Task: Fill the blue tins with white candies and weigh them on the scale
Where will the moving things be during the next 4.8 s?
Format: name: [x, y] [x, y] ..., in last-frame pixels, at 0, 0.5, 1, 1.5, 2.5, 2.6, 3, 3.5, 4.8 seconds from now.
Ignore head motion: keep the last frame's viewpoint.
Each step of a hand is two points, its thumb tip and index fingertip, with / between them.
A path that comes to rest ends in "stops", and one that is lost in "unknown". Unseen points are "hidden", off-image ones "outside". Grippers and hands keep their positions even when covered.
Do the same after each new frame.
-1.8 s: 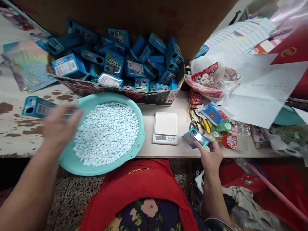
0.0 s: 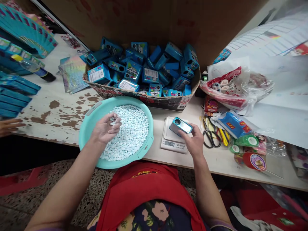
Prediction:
blue candy tin: [181, 127] [142, 125] [130, 124] [179, 126] [180, 127] [180, 127] [180, 127] [142, 118] [71, 106]
left hand: [115, 114]/[115, 116] [95, 95]/[103, 111] [96, 97]/[110, 112] [124, 127]/[125, 123] [129, 128]/[128, 126] [130, 128]/[129, 126] [135, 129]/[134, 126] [136, 122]/[138, 106] [120, 139]/[115, 130]
right hand: [179, 130]/[186, 123] [138, 132]/[142, 121] [125, 130]/[128, 120] [177, 130]/[185, 123] [203, 140]/[207, 138] [204, 141]/[207, 139] [186, 139]/[195, 130] [140, 125]/[141, 112] [206, 120]/[196, 114]

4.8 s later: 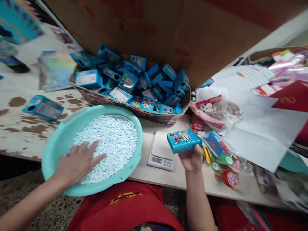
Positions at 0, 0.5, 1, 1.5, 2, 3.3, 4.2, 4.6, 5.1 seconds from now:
blue candy tin: [184, 141] [190, 164] [206, 188] [196, 179] [166, 150] [110, 147] [119, 144] [132, 141] [121, 143]
handful of white candies: hidden hidden hidden [100, 144] [101, 145] [89, 141] hidden hidden [95, 146]
left hand: [103, 154]/[99, 143] [123, 144]/[117, 140] unknown
right hand: [195, 142]/[186, 133] [199, 160]/[188, 154] [208, 194]/[206, 181] [194, 189]/[191, 175] [170, 156]/[180, 143] [105, 153]/[111, 139] [117, 150]/[120, 137] [132, 147]/[139, 134] [123, 149]/[126, 136]

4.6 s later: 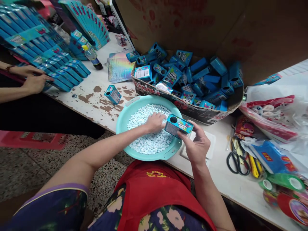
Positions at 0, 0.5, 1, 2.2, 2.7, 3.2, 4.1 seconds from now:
blue candy tin: [179, 126] [168, 126] [164, 128] [164, 127] [161, 124] [161, 128] [159, 127]
handful of white candies: hidden [146, 125] [153, 117] [154, 114] [152, 111] [153, 114] hidden
left hand: [165, 123]/[164, 120] [155, 116]/[152, 120] [156, 101]/[151, 105] [158, 96]/[154, 105] [155, 95]/[152, 106] [154, 97]/[152, 108] [152, 97]/[147, 106]
right hand: [178, 131]/[186, 121] [169, 131]/[174, 121] [161, 132]/[164, 122] [164, 129]/[167, 120] [160, 128]/[164, 120] [162, 130]/[164, 122] [159, 130]/[161, 122]

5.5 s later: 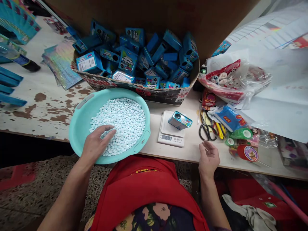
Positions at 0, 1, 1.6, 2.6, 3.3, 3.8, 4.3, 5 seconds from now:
blue candy tin: [180, 121] [178, 116] [129, 113] [150, 112] [179, 122] [177, 122] [177, 122] [165, 113]
left hand: [114, 131]/[113, 130] [115, 117]/[119, 116] [105, 111]/[109, 107] [109, 113]/[106, 109] [113, 121]/[116, 116] [116, 122]/[118, 117] [128, 123]/[127, 124] [142, 121]/[140, 103]
right hand: [200, 144]/[205, 141] [173, 121]/[179, 113] [130, 115]/[119, 110] [141, 117]/[144, 107] [178, 126]/[186, 117] [199, 137]/[201, 134] [195, 138]/[197, 135] [162, 118]/[168, 111]

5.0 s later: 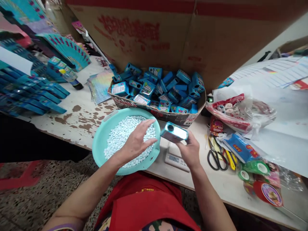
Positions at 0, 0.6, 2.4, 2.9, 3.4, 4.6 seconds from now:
blue candy tin: [175, 133] [90, 114] [85, 110] stops
blue candy tin: [165, 107] [164, 107] [176, 138] [152, 136] [128, 136] [137, 137]
handful of white candies: hidden hidden [126, 139] [123, 138] hidden [124, 129]
left hand: [156, 138]/[156, 123] [91, 109]/[80, 111] [130, 129]/[129, 131] [123, 128]/[124, 130] [126, 125]/[125, 130] [125, 114]/[124, 116]
right hand: [172, 138]/[177, 132] [162, 102]/[165, 98] [178, 139]/[183, 129] [154, 121]/[152, 122] [117, 144]/[131, 125] [128, 139]/[135, 127]

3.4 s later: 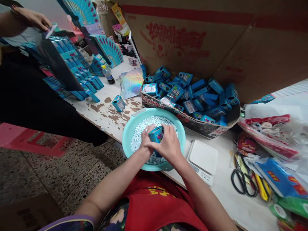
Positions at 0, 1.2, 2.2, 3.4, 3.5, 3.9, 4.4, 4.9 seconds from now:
blue candy tin: [156, 135] [166, 137] [168, 136] [169, 133] [166, 135] [163, 135] stops
handful of white candies: hidden [158, 128] hidden [149, 132] [151, 127] [155, 125] [155, 126] hidden
left hand: [156, 124]/[153, 129] [163, 114]/[160, 116] [167, 117]/[166, 120] [156, 125]/[154, 125] [155, 119]/[152, 118] [156, 111]/[154, 116] [158, 112]/[155, 117] [158, 115]/[155, 116]
right hand: [148, 140]/[160, 125] [159, 138]/[165, 128] [163, 138]/[170, 129] [166, 136]/[172, 129] [163, 137]/[168, 130] [158, 137]/[164, 129] stops

